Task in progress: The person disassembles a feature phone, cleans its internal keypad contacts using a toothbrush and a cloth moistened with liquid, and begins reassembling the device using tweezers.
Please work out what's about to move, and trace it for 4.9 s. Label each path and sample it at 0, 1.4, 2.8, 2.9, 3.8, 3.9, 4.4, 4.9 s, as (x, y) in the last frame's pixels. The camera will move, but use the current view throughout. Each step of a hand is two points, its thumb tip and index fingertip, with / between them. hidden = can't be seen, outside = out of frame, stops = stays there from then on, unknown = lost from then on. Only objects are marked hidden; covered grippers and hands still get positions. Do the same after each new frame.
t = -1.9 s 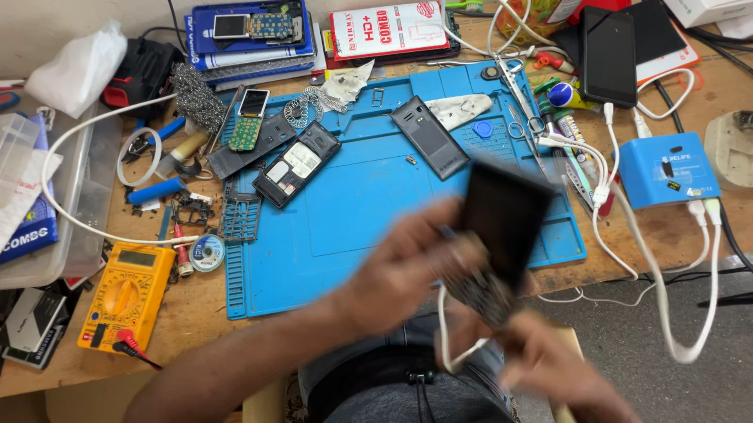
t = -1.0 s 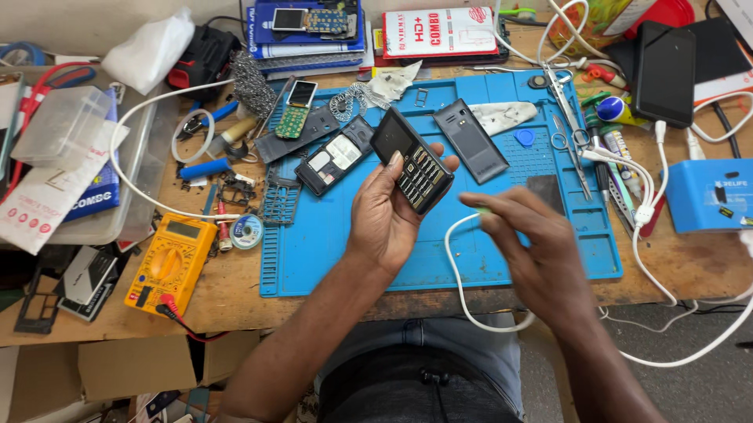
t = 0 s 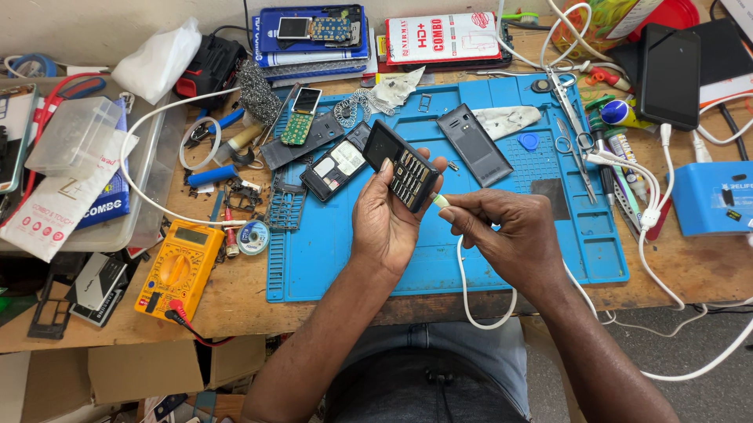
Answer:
black Jio feature phone: (401, 166) (402, 150) (424, 135) (425, 138) (420, 126) stops
white charging cable: (478, 325) (482, 328) (430, 321) (430, 319) (441, 296) stops
left hand: (382, 161)/(411, 153) (392, 152)/(404, 134) (422, 136)/(428, 129) (423, 140)/(428, 132) (408, 124)/(415, 120) (409, 122)/(415, 122) (407, 122)/(417, 118) (407, 128)/(417, 114)
right hand: (444, 215)/(445, 202) (449, 212)/(446, 204) (437, 129)/(434, 129) (434, 131)/(437, 140) (438, 152)/(426, 134) (437, 151)/(426, 135) (440, 152)/(428, 133) (442, 152)/(430, 131)

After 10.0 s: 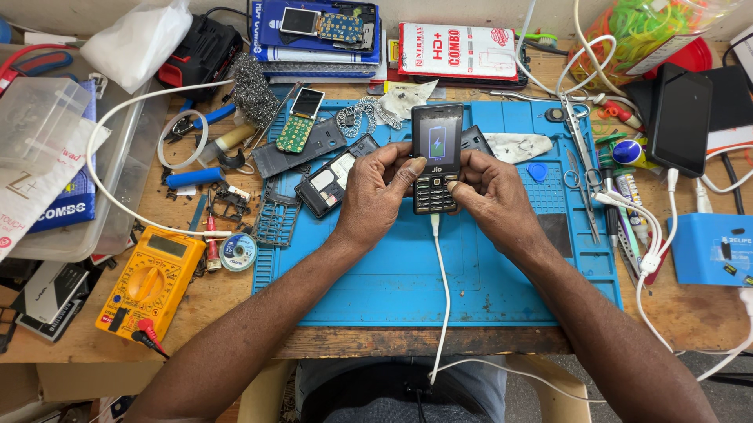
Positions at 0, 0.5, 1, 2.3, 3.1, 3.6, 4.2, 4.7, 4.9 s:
black Jio feature phone: (437, 159) (436, 162) (432, 168) (432, 168) (433, 168) (426, 163) (304, 92) (401, 174) (433, 191)
white charging cable: (440, 348) (442, 349) (442, 351) (441, 352) (441, 353) (442, 351) (449, 353) (603, 422) outside
black phone battery with white label: hidden hidden hidden hidden hidden hidden hidden (411, 186) (437, 203)
left hand: (423, 163)/(428, 151) (422, 164)/(428, 156) (420, 166)/(429, 163) (419, 167)/(427, 161) (421, 168)/(426, 163) (411, 162)/(422, 160) (304, 92)/(319, 85) (388, 163)/(437, 140) (419, 179)/(472, 158)
right hand: (453, 186)/(440, 168) (450, 190)/(439, 174) (446, 191)/(436, 179) (447, 191)/(436, 179) (447, 193)/(436, 179) (444, 187)/(435, 169) (402, 245)/(405, 262) (686, 391)/(690, 365) (635, 349)/(656, 300)

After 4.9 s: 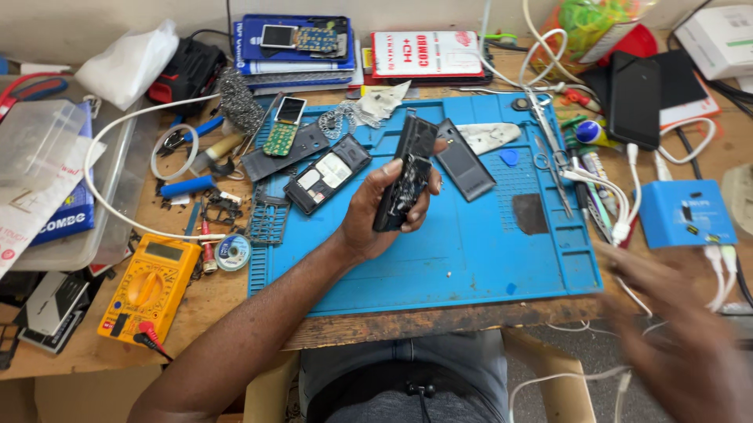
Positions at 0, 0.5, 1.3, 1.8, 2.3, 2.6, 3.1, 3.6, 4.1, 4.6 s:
black Jio feature phone: (406, 174) (417, 178) (280, 110) (382, 156) (390, 165) (393, 163) (396, 182) (410, 185) stops
black phone battery with white label: (411, 186) (455, 198) (454, 166) (438, 156) stops
dark grey phone back cover: (464, 162) (464, 162) (430, 151) (454, 159) stops
left hand: (391, 161)/(439, 144) (397, 157)/(439, 151) (238, 111)/(264, 78) (352, 135)/(382, 117) (363, 142)/(392, 124) (366, 140)/(389, 116) (406, 162)/(385, 130) (416, 166)/(401, 138) (423, 175)/(409, 142) (420, 174)/(405, 137)
right hand: (601, 306)/(613, 257) (475, 200)/(476, 179) (455, 191)/(446, 166) (439, 151)/(433, 125) (467, 137)/(464, 119) (470, 135)/(466, 118) (601, 196)/(602, 188) (558, 191)/(570, 151) (588, 146)/(585, 133) (624, 144)/(625, 134)

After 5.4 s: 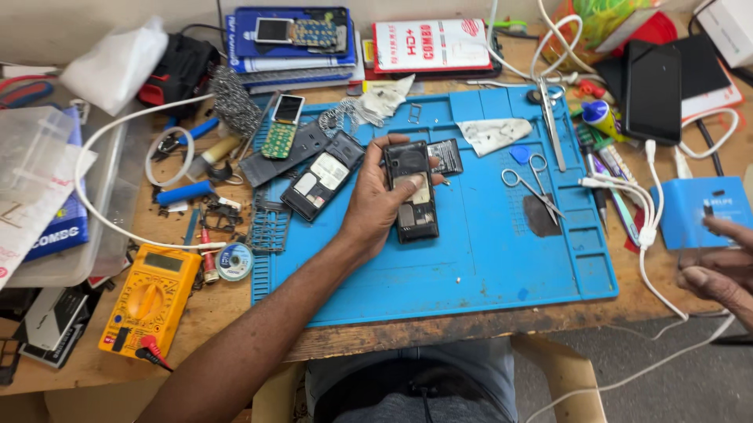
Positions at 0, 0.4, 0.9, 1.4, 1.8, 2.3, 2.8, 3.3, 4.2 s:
black Jio feature phone: (412, 192) (410, 189) (405, 182) (409, 184) (405, 182) (413, 184) (389, 172) (390, 172) (405, 171)
perforated steel tweezers: hidden (535, 156) (480, 150) (478, 149) (461, 156) (483, 134) (482, 165) (464, 174) (464, 158)
left hand: (420, 180)/(408, 142) (414, 175)/(400, 139) (407, 166)/(384, 137) (410, 168)/(389, 140) (411, 170)/(386, 142) (417, 174)/(395, 139) (386, 159)/(357, 131) (390, 162)/(360, 134) (375, 151)/(376, 122)
right hand: (695, 262)/(721, 218) (472, 175)/(477, 157) (436, 162)/(438, 145) (432, 162)/(436, 145) (420, 158)/(424, 148) (447, 146)/(444, 139) (439, 172)/(440, 159) (429, 177)/(430, 165) (443, 171)/(442, 155)

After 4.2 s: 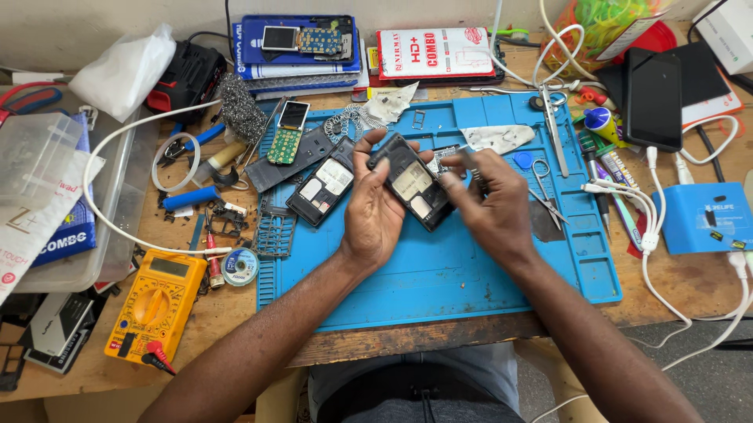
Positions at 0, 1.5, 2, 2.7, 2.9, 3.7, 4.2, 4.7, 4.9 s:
black Jio feature phone: (412, 181) (401, 226) (402, 227) (409, 226) (409, 223) (411, 224) (407, 222) (432, 222) (437, 226)
perforated steel tweezers: (471, 168) (470, 201) (469, 200) (430, 154) (496, 172) (455, 214) (452, 211) (540, 183) (531, 214)
left hand: (382, 161)/(383, 132) (363, 154)/(435, 180) (361, 156)/(438, 188) (368, 165)/(441, 185) (395, 166)/(440, 177) (398, 171)/(436, 174) (398, 162)/(435, 182) (422, 221)/(425, 206) (427, 224)/(425, 211)
right hand: (449, 181)/(448, 165) (425, 206)/(426, 186) (426, 206)/(425, 191) (411, 172)/(405, 157) (450, 160)/(446, 133) (416, 216)/(417, 170) (413, 218)/(415, 168) (500, 170)/(497, 144) (485, 211)/(478, 195)

